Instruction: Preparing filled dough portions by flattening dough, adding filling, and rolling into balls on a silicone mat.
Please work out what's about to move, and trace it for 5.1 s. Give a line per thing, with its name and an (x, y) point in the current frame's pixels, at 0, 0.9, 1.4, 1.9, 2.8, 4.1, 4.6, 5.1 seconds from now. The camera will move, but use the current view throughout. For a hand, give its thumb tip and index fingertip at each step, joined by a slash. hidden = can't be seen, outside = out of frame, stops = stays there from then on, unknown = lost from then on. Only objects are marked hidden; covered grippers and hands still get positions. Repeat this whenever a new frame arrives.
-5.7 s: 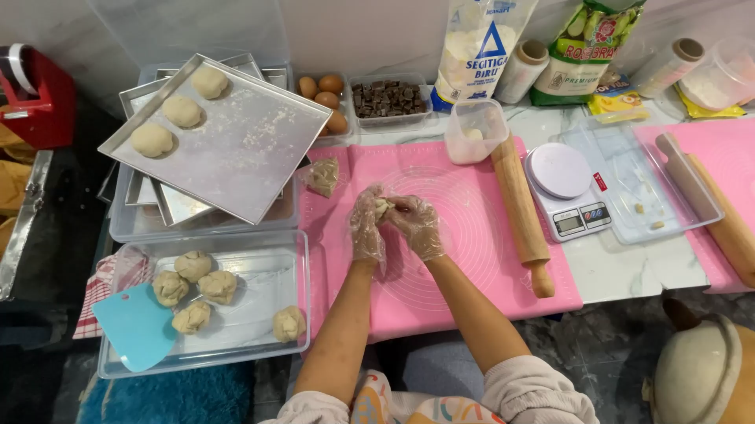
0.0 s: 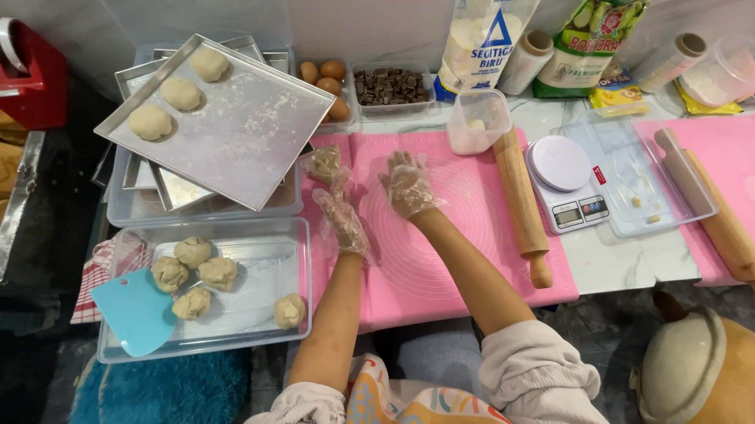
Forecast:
pale dough ball: hidden (409, 192) (404, 201) hidden hidden (470, 197) (459, 190) (428, 206)
left hand: (331, 197)/(334, 172) (331, 196)/(341, 170) (331, 197)/(338, 173) (336, 191)/(341, 165) (340, 192)/(348, 162) (344, 198)/(339, 172) (341, 198)/(345, 173) (329, 189)/(332, 170)
right hand: (379, 182)/(389, 162) (398, 186)/(404, 163) (401, 202)/(398, 180) (407, 246)/(400, 225) (381, 250)/(383, 221) (461, 197)/(481, 166) (470, 165)/(468, 165) (413, 213)/(423, 193)

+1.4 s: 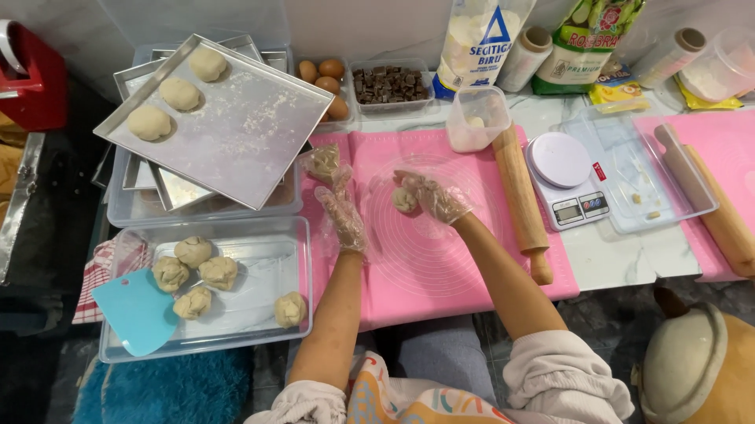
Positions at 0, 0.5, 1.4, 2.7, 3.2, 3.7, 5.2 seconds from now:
pale dough ball: (405, 199) hidden hidden (470, 194) (459, 187) (428, 204) hidden
left hand: (331, 194)/(339, 171) (336, 189)/(341, 163) (340, 190)/(348, 160) (345, 196)/(340, 170) (341, 196)/(345, 171) (329, 186)/(333, 168) (359, 224)/(347, 199)
right hand: (401, 200)/(399, 177) (408, 244)/(401, 223) (382, 247)/(384, 218) (461, 194)/(481, 163) (470, 162)/(468, 163) (414, 210)/(423, 190) (398, 210)/(399, 186)

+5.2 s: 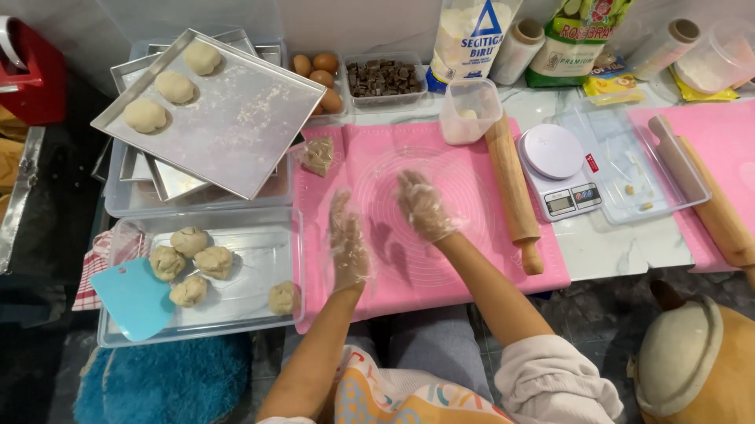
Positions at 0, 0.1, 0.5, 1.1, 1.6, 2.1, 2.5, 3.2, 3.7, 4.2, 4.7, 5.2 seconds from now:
pale dough ball: hidden hidden hidden hidden hidden hidden (418, 212) (409, 204) (403, 198) (381, 169) (379, 171) (376, 177)
left hand: (351, 213)/(340, 189) (353, 210)/(343, 192) (341, 219)/(342, 198) (340, 217)/(346, 197) (334, 219)/(343, 199) (354, 221)/(341, 198) (343, 223)/(341, 197) (348, 223)/(342, 201) (342, 205)/(353, 187) (363, 156)/(377, 152) (366, 161)/(376, 150) (370, 163)/(381, 163)
right hand: (392, 201)/(394, 177) (384, 213)/(381, 191) (401, 203)/(394, 179) (378, 229)/(378, 204) (375, 232)/(376, 205) (393, 192)/(378, 174) (406, 212)/(413, 198) (388, 235)/(374, 212) (395, 216)/(394, 191) (392, 160)/(388, 149) (378, 181)/(380, 168) (374, 186)/(375, 170)

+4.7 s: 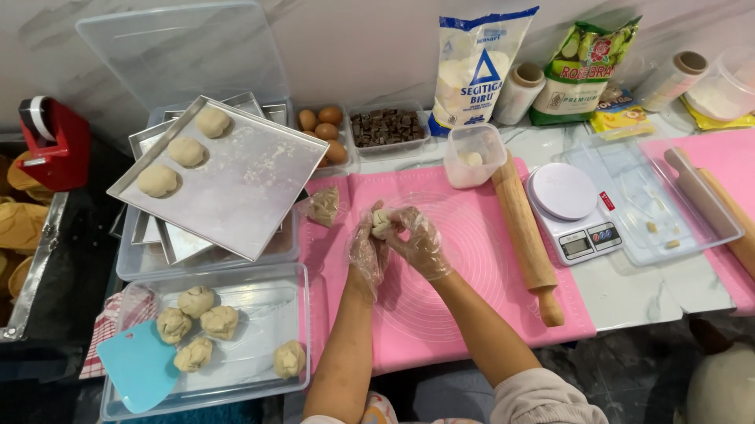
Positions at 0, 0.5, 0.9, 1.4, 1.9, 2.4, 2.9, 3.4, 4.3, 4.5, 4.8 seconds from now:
pale dough ball: (382, 223) (380, 229) (385, 232) (374, 234) (366, 233) (371, 234) (371, 232) (367, 236) (373, 229) stops
left hand: (369, 215)/(379, 202) (373, 214)/(384, 214) (383, 218)/(395, 210) (371, 217)/(378, 218) (352, 216)/(362, 216) (360, 217)/(372, 225) (359, 213)/(380, 218) (356, 213)/(374, 210) (365, 215)/(382, 213) (367, 223)/(385, 222) (363, 218)/(383, 216)
right hand: (382, 232)/(384, 219) (378, 239)/(378, 223) (384, 241)/(390, 234) (375, 239)/(373, 231) (388, 230)/(389, 224) (375, 242)/(375, 236) (366, 248)/(367, 231) (380, 236)/(379, 228) (372, 239)/(373, 231) (374, 238)/(376, 232) (380, 235)/(380, 233)

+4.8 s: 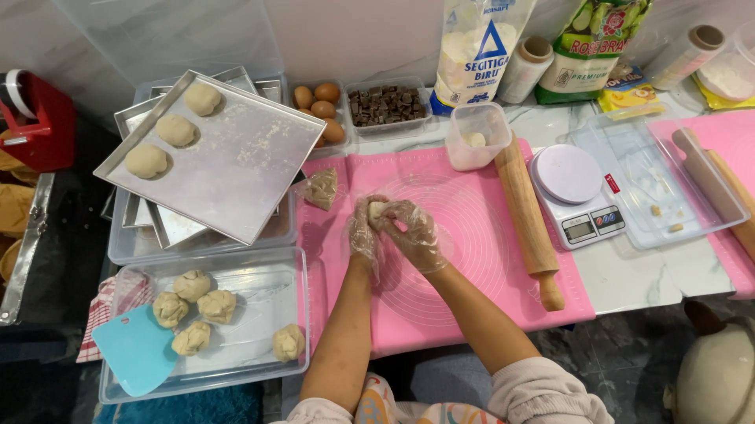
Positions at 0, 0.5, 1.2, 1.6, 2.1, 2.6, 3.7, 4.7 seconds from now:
left hand: (364, 199)/(384, 197) (377, 201)/(390, 199) (379, 199)/(384, 199) (374, 200)/(380, 202) (362, 199)/(371, 201) (365, 201)/(377, 199) (370, 203)/(368, 203) (372, 203)/(382, 200)
right hand: (381, 217)/(382, 215) (379, 226)/(380, 219) (378, 222)/(381, 214) (369, 225)/(369, 214) (383, 214)/(383, 210) (375, 221)/(378, 210) (384, 215)/(383, 209) (392, 208)/(391, 197)

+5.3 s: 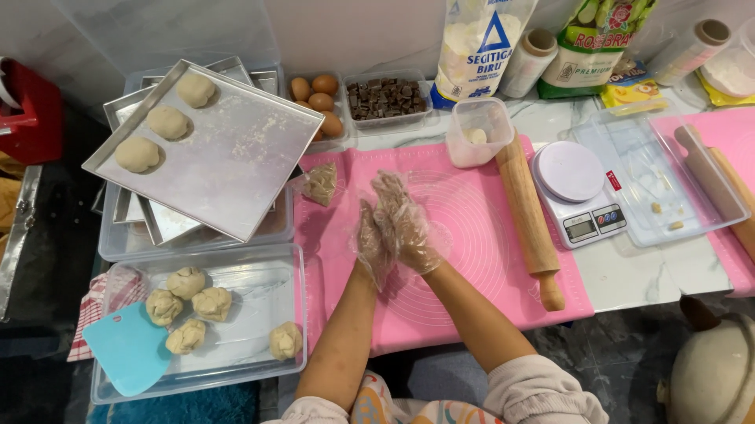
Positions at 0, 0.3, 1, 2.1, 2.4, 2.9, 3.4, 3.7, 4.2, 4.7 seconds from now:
pale dough ball: (387, 209) (391, 206) (419, 227) (417, 222) (421, 223) (420, 220) (410, 226) (412, 223) hidden hidden
left hand: (356, 197)/(378, 188) (363, 196)/(395, 179) (367, 193)/(372, 175) (392, 213)/(403, 197) (384, 216)/(405, 199) (355, 228)/(369, 203) (392, 216)/(400, 194) (347, 223)/(349, 198) (347, 233)/(343, 205) (344, 231)/(339, 204)
right hand: (381, 210)/(380, 180) (393, 204)/(394, 177) (422, 223)/(416, 203) (432, 199)/(420, 178) (436, 204)/(429, 184) (409, 236)/(407, 209) (427, 204)/(412, 191) (420, 210)/(418, 192) (403, 245)/(405, 225) (409, 259)/(399, 234)

